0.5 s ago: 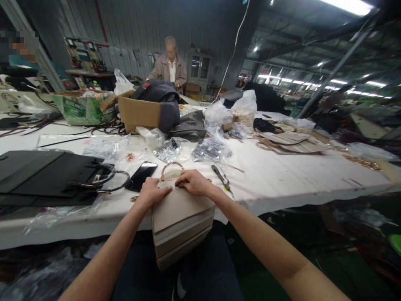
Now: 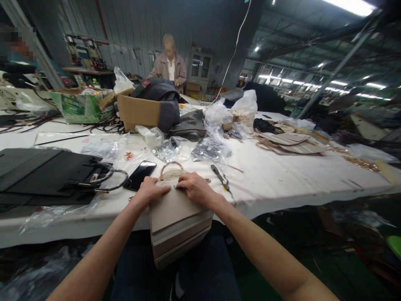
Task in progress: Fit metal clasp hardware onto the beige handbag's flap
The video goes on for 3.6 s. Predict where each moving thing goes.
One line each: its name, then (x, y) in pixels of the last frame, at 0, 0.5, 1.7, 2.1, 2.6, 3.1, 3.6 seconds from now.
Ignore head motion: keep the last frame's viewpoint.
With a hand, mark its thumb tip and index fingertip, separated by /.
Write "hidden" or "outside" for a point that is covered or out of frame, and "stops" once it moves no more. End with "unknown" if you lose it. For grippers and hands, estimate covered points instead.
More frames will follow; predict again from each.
flat dark metal tool: (217, 173) (217, 173) (217, 173) (217, 173) (218, 170) (224, 163) (217, 161)
right hand: (184, 186)/(175, 190) (181, 187)/(176, 190) (182, 188)/(175, 190) (182, 189)/(175, 191) (212, 170)/(218, 171) (218, 159)/(222, 165) (234, 128)/(236, 152)

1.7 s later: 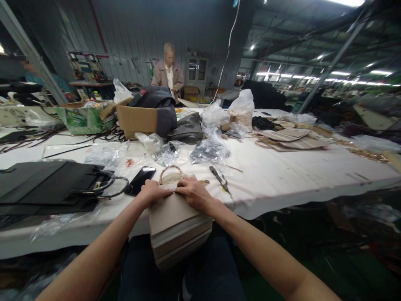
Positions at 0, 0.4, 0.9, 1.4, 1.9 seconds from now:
flat dark metal tool: (216, 175) (216, 175) (216, 172) (219, 164) (209, 163)
right hand: (181, 191)/(174, 193) (180, 192)/(174, 194) (210, 171)/(217, 172) (213, 161)/(218, 166) (222, 131)/(227, 153)

